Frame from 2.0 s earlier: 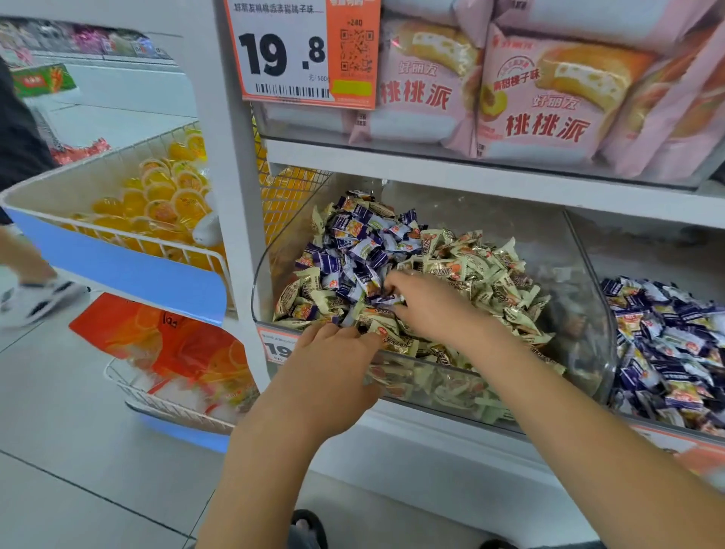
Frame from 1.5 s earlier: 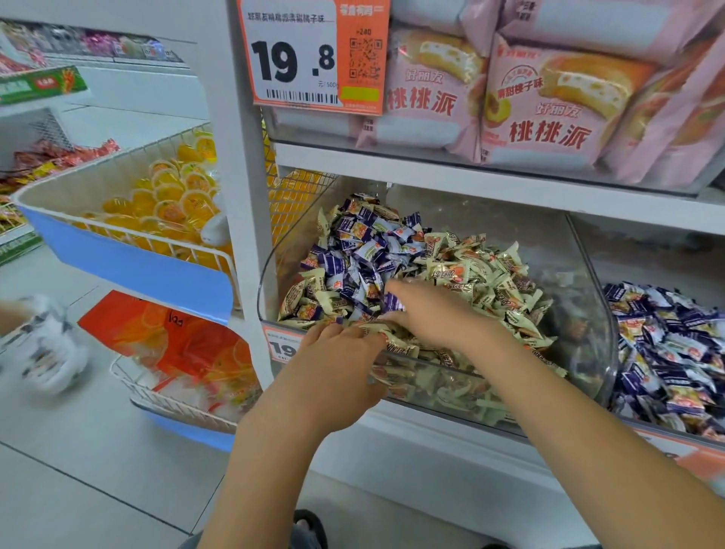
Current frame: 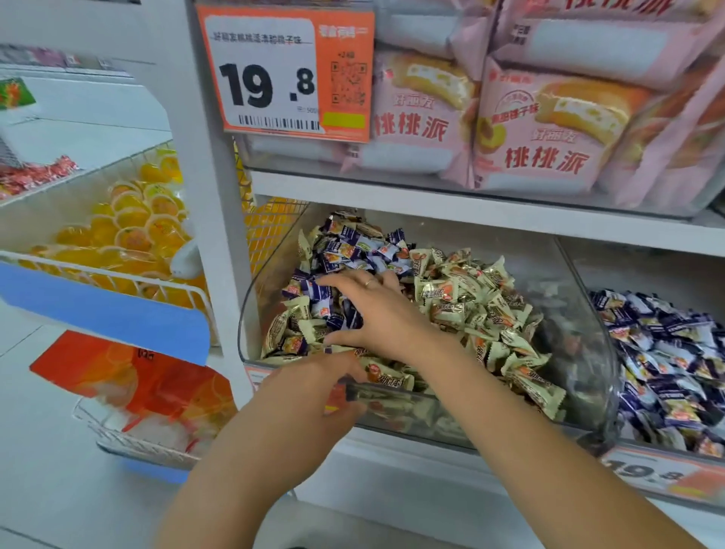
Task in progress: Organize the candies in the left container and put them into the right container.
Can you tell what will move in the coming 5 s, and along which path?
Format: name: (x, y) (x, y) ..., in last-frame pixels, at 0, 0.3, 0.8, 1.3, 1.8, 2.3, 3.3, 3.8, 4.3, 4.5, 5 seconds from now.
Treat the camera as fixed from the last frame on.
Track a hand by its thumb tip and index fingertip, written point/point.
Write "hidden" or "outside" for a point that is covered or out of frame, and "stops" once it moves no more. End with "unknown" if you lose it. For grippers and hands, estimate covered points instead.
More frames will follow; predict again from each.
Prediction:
handful of purple-and-white wrapped candies: (338, 308) (329, 309) (338, 313) (366, 299) (609, 291) hidden hidden hidden hidden hidden hidden
handful of purple-and-white wrapped candies: hidden hidden hidden hidden hidden hidden (353, 329) (385, 306) (556, 299) (654, 303) hidden
left hand: (370, 387)/(380, 364) (378, 387)/(382, 368) (377, 397)/(381, 373) (352, 392)/(379, 364) (364, 392)/(381, 372) (371, 393)/(383, 394) (370, 382)/(378, 358) (355, 372)/(367, 359) (357, 381)/(373, 387) (359, 390)/(376, 377) (358, 396)/(383, 381)
right hand: (322, 338)/(319, 274) (302, 340)/(306, 278) (323, 328)/(334, 303) (368, 287)/(375, 311) (595, 256)/(598, 296) (651, 247)/(609, 290) (344, 356)/(332, 303) (365, 295)/(366, 291) (542, 283)/(528, 285) (644, 278)/(627, 284) (597, 285)/(572, 285)

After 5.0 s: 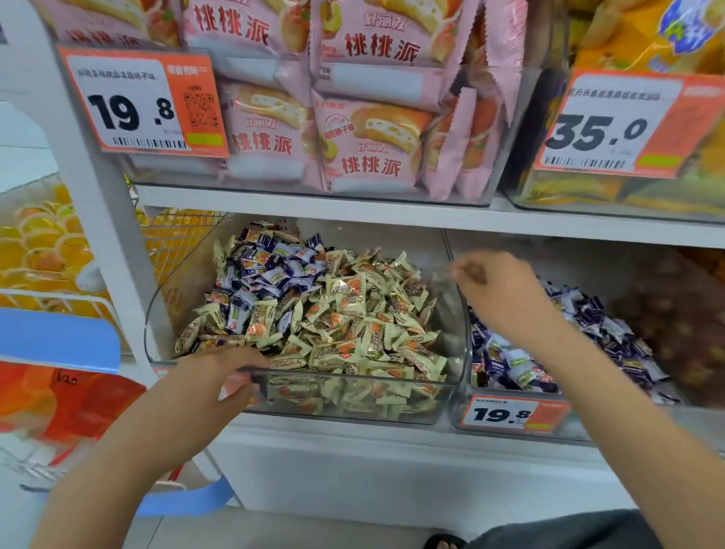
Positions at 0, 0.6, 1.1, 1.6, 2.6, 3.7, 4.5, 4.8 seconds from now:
small bunch of purple wrapped candies: hidden hidden (258, 309) (267, 308) (286, 306) hidden hidden hidden
left hand: (261, 381)/(280, 365) (210, 361)/(226, 352) (193, 351)/(210, 346) (217, 347)/(231, 350) (284, 284)/(278, 295) (218, 350)/(228, 348) (209, 347)/(220, 344) (217, 350)/(226, 348)
right hand: (458, 266)/(443, 269) (287, 336)/(273, 309) (249, 320)/(242, 320) (252, 360)/(250, 342) (271, 258)/(264, 280) (283, 365)/(259, 348) (246, 344)/(233, 338) (223, 407)/(246, 376)

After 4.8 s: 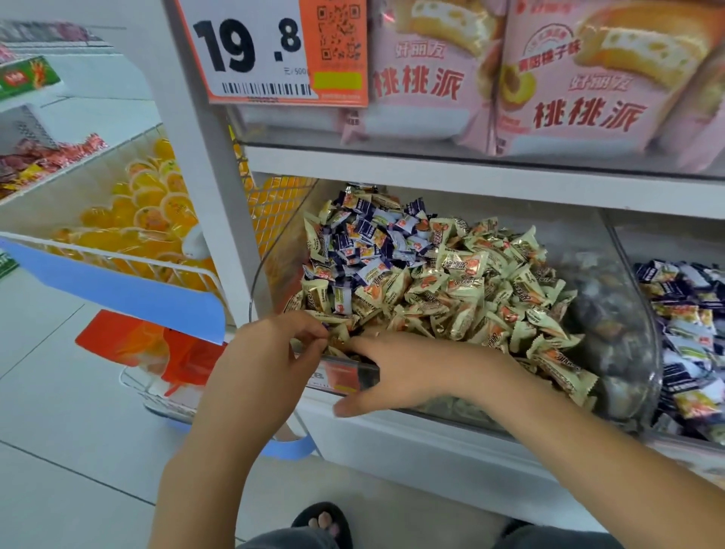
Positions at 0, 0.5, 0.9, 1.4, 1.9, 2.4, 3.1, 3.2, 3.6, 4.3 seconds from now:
small bunch of purple wrapped candies: hidden (366, 351) (406, 312) (499, 283) hidden hidden hidden hidden hidden hidden
purple-and-white wrapped candy: hidden hidden hidden hidden (600, 283) (561, 293) (509, 307) (488, 325) (494, 323) hidden
left hand: (322, 337)/(332, 337) (344, 341)/(337, 344) (349, 335)/(356, 341) (393, 350)/(395, 351) (321, 324)/(333, 329) (320, 332)/(329, 333) (350, 328)/(366, 325) (384, 321)/(400, 318) (497, 330)/(512, 305) (573, 385)/(580, 368)
right hand: (329, 400)/(346, 361) (333, 365)/(353, 366) (400, 288)/(383, 291) (505, 256)/(477, 266) (641, 262)/(603, 241) (565, 317)/(544, 264) (504, 344)/(476, 275) (531, 312)/(495, 266) (602, 307)/(577, 287) (572, 318)/(560, 303)

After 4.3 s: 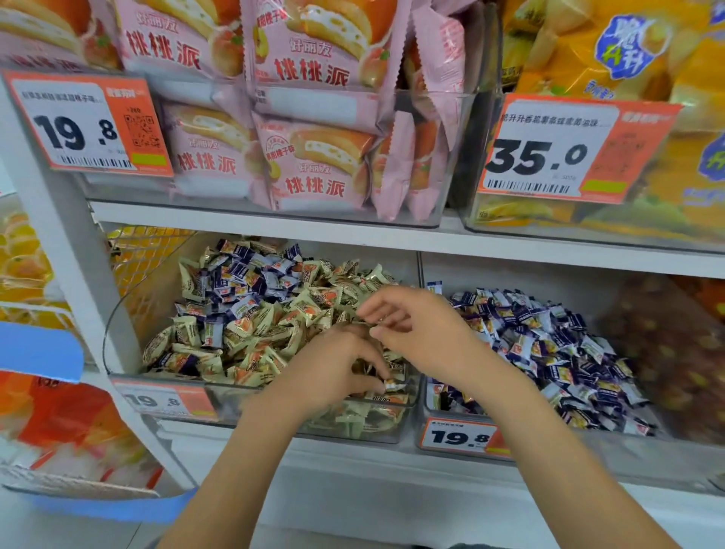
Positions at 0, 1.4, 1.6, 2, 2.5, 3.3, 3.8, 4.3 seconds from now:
handful of purple-and-white wrapped candies: hidden hidden hidden (192, 325) (221, 312) (290, 323) (352, 292) (471, 319)
gold wrapped candy: hidden hidden hidden hidden (190, 302) (251, 300) hidden hidden
left hand: (389, 386)/(395, 371) (158, 371)/(155, 374) (152, 367)/(151, 369) (162, 356)/(159, 362) (158, 357)/(158, 363) (247, 299)/(233, 287) (228, 324)/(233, 323) (220, 360)/(223, 369)
right hand: (371, 328)/(354, 317) (226, 336)/(210, 314) (188, 356)/(180, 292) (178, 363)/(175, 314) (190, 289)/(204, 281) (262, 279)/(264, 288) (342, 247)/(345, 250) (473, 274)/(461, 298)

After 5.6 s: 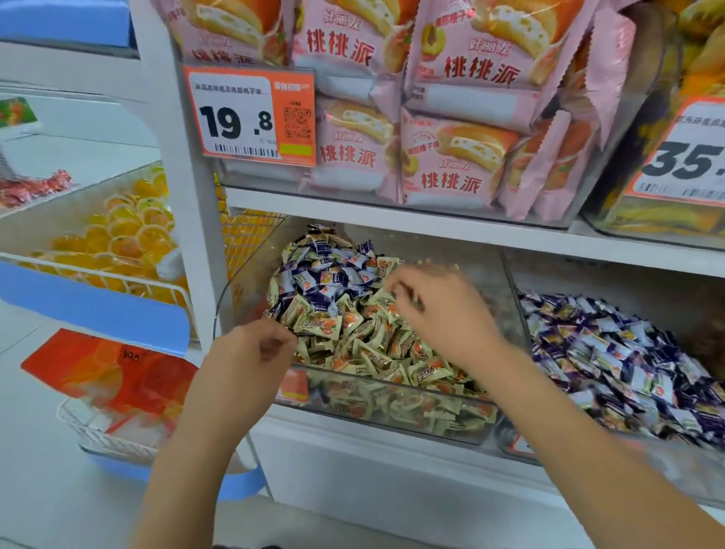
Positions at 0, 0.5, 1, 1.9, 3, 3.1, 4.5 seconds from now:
dark purple wrapped candy: hidden hidden (277, 297) (255, 339) (246, 342) (239, 341) (303, 311)
left hand: (290, 340)/(300, 344) (260, 328)/(267, 325) (276, 320)/(269, 287) (274, 328)/(277, 323) (268, 331)/(270, 324) (260, 329)/(263, 324) (291, 314)/(281, 289)
right hand: (401, 287)/(389, 287) (336, 315)/(330, 314) (274, 314)/(283, 295) (326, 351)/(290, 369) (308, 351)/(286, 351) (324, 356)/(289, 349) (298, 320)/(276, 295)

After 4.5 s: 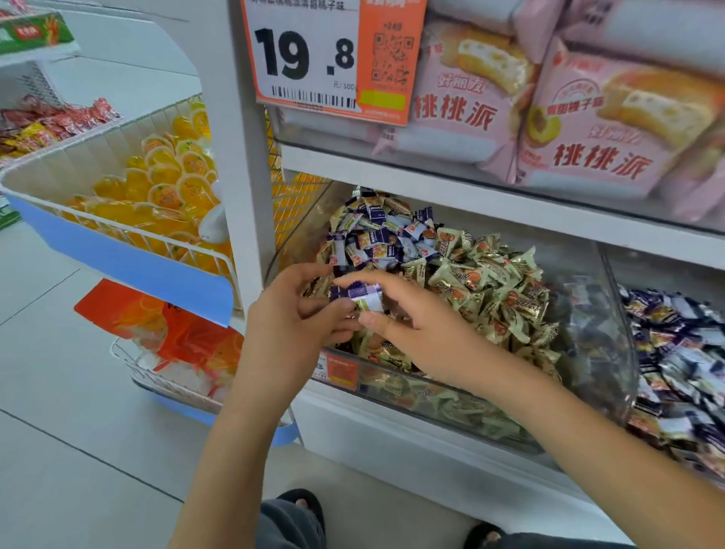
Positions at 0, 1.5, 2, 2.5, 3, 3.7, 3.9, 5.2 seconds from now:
purple-and-white wrapped candy: hidden hidden hidden hidden (274, 308) (256, 333) (258, 334) hidden
left hand: (348, 301)/(336, 269) (301, 330)/(314, 325) (303, 329)/(316, 321) (334, 324)/(326, 282) (262, 295)/(273, 292) (267, 316)/(276, 311) (266, 318)/(280, 310) (281, 293)/(290, 290)
right hand: (356, 310)/(333, 279) (387, 336)/(381, 362) (333, 332)/(293, 337) (341, 314)/(341, 315) (379, 310)/(372, 316) (316, 333)/(321, 305) (308, 313)/(309, 287) (342, 236)/(359, 268)

